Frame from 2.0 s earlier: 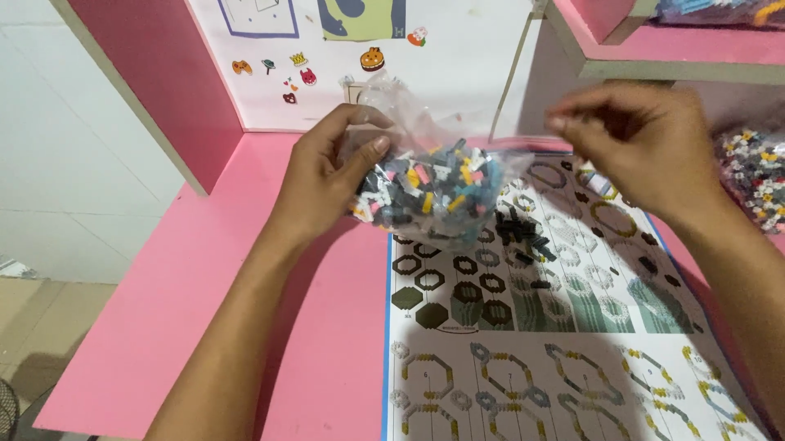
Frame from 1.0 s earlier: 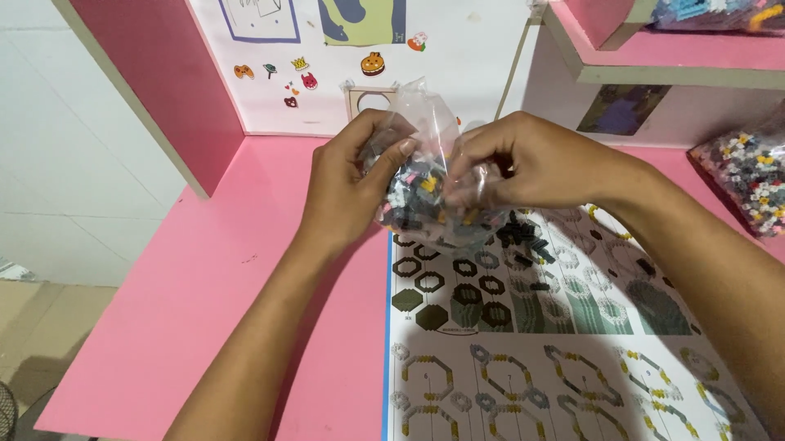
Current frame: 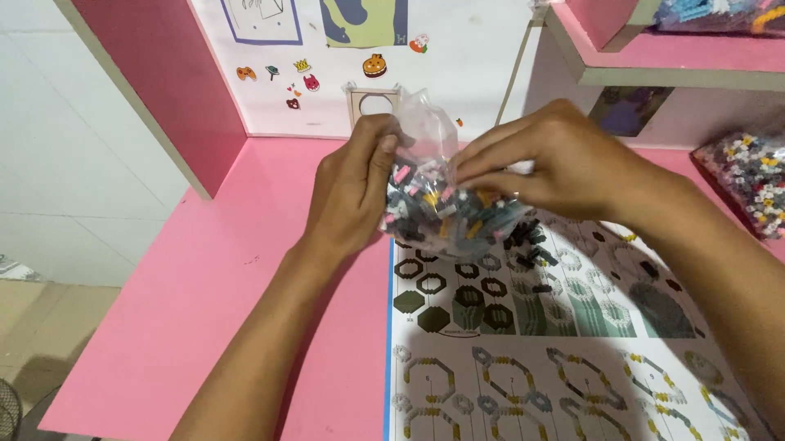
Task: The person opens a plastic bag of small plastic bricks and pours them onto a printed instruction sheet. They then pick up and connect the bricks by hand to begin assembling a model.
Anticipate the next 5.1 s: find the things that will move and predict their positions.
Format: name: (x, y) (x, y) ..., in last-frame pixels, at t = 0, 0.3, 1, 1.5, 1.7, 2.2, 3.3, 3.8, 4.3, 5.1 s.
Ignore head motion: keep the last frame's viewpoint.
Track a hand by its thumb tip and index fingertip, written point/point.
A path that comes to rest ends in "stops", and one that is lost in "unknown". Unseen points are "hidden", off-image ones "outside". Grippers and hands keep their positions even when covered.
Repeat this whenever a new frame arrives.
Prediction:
clear bag of blue, grey and mixed long bricks: (446, 202) (440, 211) (429, 207) (422, 202) (423, 202) (427, 208) (425, 211) (409, 204) (410, 204) (361, 186)
handful of black, yellow, pink and white bricks: hidden hidden hidden hidden hidden hidden hidden hidden (417, 152) (463, 243)
left hand: (389, 140)/(400, 131) (385, 133)/(391, 152) (366, 218)/(378, 140) (370, 212)/(375, 157) (372, 211)/(373, 161) (381, 206)/(371, 171) (369, 177)/(373, 169) (352, 151)/(361, 105) (354, 130)/(372, 133) (291, 112)/(309, 121)
right hand: (472, 195)/(449, 179) (453, 210)/(417, 192) (435, 195)/(408, 186) (408, 197)/(400, 197) (393, 205)/(376, 181) (410, 212)/(368, 195) (399, 217)/(391, 202) (367, 193)/(377, 185) (400, 174)/(392, 170) (448, 246)/(449, 235)

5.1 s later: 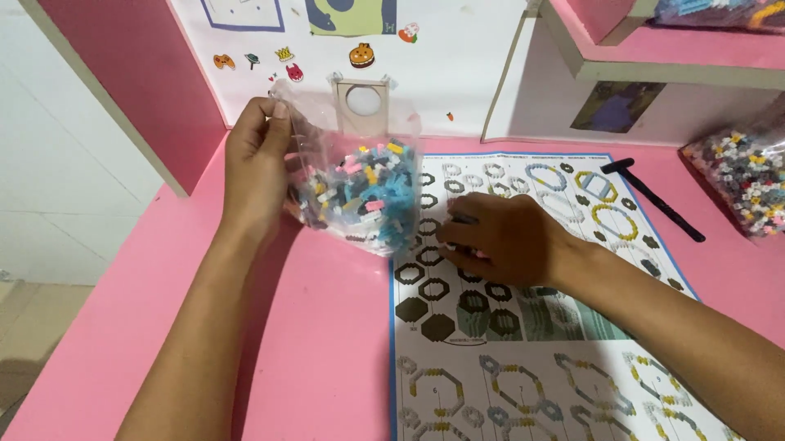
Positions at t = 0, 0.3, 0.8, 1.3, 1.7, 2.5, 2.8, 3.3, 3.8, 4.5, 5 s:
clear bag of blue, grey and mixed long bricks: (356, 186) (355, 187) (336, 155) (271, 123) (226, 138) (225, 150) (239, 144) (260, 148) stops
handful of black, yellow, pink and white bricks: (464, 245) (471, 255) (476, 248) (472, 251) (466, 245) (469, 246) (469, 246) (477, 249) (477, 236) (470, 237) (482, 235)
small pile of black bricks: hidden hidden hidden hidden hidden hidden (531, 250) (528, 238) (522, 235) (518, 233) (525, 234)
left hand: (280, 109)/(300, 118) (277, 108)/(297, 117) (229, 93)/(254, 102) (148, 97)/(173, 102) (129, 146)/(140, 146) (209, 184)/(179, 202) (224, 181)/(183, 190) (487, 300)/(475, 212) (468, 243)/(465, 208) (427, 244)/(434, 235) (432, 233)/(434, 230)
right hand: (448, 249)/(448, 237) (451, 271)/(449, 242) (512, 253)/(491, 236) (503, 292)/(476, 231) (508, 298)/(490, 214) (513, 281)/(499, 210) (517, 283)/(503, 207) (544, 290)/(532, 217) (536, 260)/(534, 226) (546, 260)/(542, 240) (545, 256)/(541, 240)

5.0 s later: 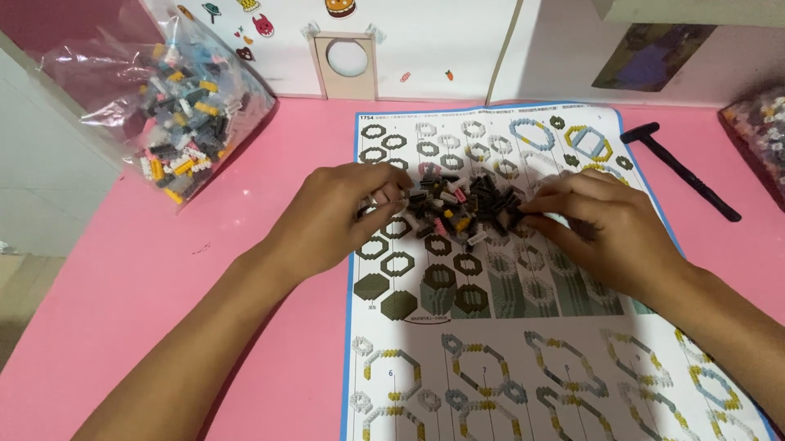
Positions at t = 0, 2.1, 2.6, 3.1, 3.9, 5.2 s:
small clear bag of tiny multicolored bricks: (761, 141) (761, 141) outside outside (762, 92) (776, 112)
left hand: (398, 203)/(400, 200) (431, 222)/(437, 209) (432, 221)/(438, 211) (436, 225)/(439, 214) (436, 229)/(440, 219) (430, 224)/(434, 211)

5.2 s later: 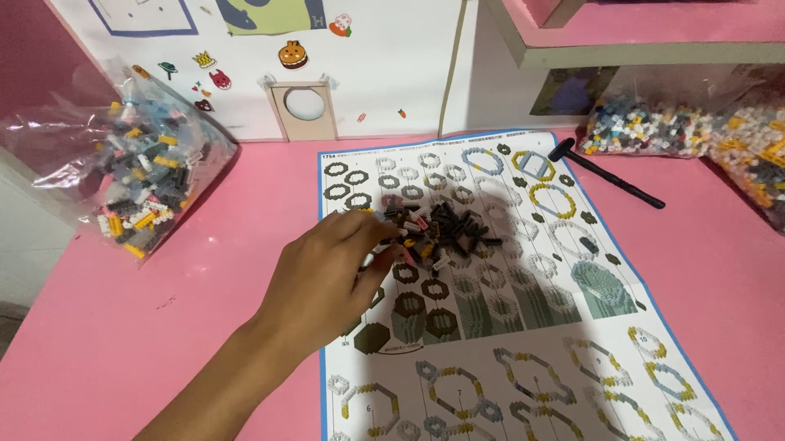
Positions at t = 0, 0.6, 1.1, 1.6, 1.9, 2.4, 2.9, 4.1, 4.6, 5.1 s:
large clear bag of white, yellow and teal bricks: hidden hidden (538, 235) (313, 244) (279, 234) (268, 230) (225, 252) (255, 259) (276, 239) (264, 240)
left hand: (392, 250)/(396, 237) (396, 251)/(402, 235) (383, 210)/(434, 241) (235, 231)/(365, 222) (196, 235)/(281, 180) (186, 258)/(221, 182) (136, 256)/(275, 199) (210, 291)/(198, 275) (246, 285)/(208, 266) (149, 210)/(189, 181)

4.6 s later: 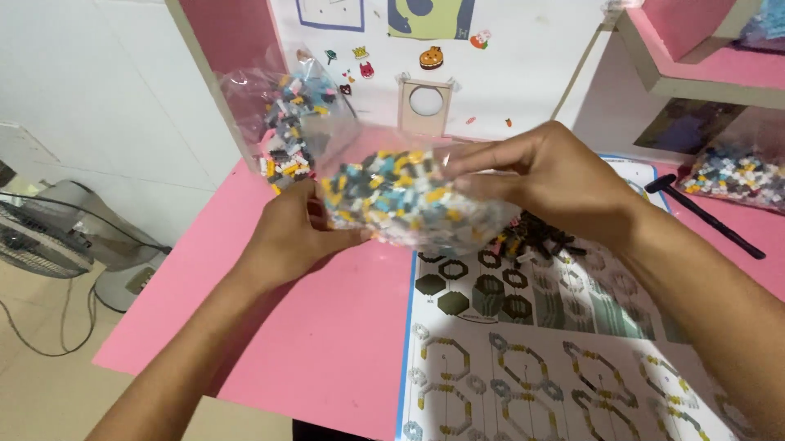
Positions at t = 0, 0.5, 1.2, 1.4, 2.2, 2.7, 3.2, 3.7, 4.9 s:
large clear bag of white, yellow and teal bricks: (411, 198) (406, 195) (399, 198) (393, 198) (394, 201) (388, 202) (387, 205) (392, 210) (397, 221)
left hand: (372, 233)/(343, 213) (338, 155)/(359, 141) (330, 128)/(356, 123) (320, 124)/(355, 118) (320, 134)/(358, 138) (307, 130)/(350, 125) (307, 129)/(350, 126) (316, 133)/(358, 125) (316, 134)/(361, 136)
right hand: (454, 188)/(435, 175) (455, 216)/(432, 152) (422, 188)/(392, 167) (404, 211)/(372, 156) (384, 178)/(406, 163) (371, 165)/(335, 201) (430, 174)/(367, 196) (334, 184)/(328, 192) (386, 216)/(325, 180)

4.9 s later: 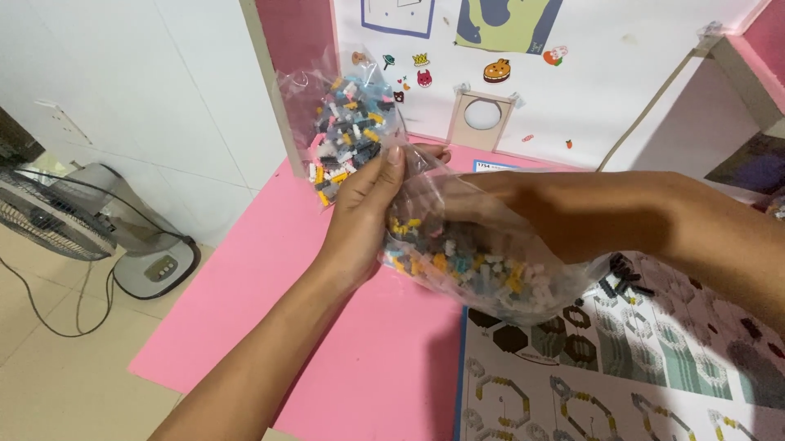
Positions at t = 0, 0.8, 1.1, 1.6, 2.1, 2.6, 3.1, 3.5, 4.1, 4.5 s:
large clear bag of white, yellow and teal bricks: (472, 251) (473, 244) (476, 239) (477, 238) (473, 235) stops
small handful of dark grey and yellow bricks: hidden hidden (489, 200) (502, 185) (512, 163) (755, 272) outside outside outside outside
left hand: (397, 150)/(437, 154) (390, 149)/(432, 158) (386, 146)/(426, 154) (385, 147)/(420, 146) (383, 149)/(417, 147) (383, 152)/(412, 151) (388, 151)/(416, 149) (384, 150)/(414, 151) (386, 151)/(415, 150) (387, 151)/(411, 144)
right hand: (470, 247)/(399, 200) (496, 193)/(433, 221) (466, 224)/(436, 222) (479, 218)/(452, 206) (503, 184)/(476, 186) (751, 292)/(717, 275) outside/(753, 302) outside/(765, 307) (662, 309)/(645, 286) outside

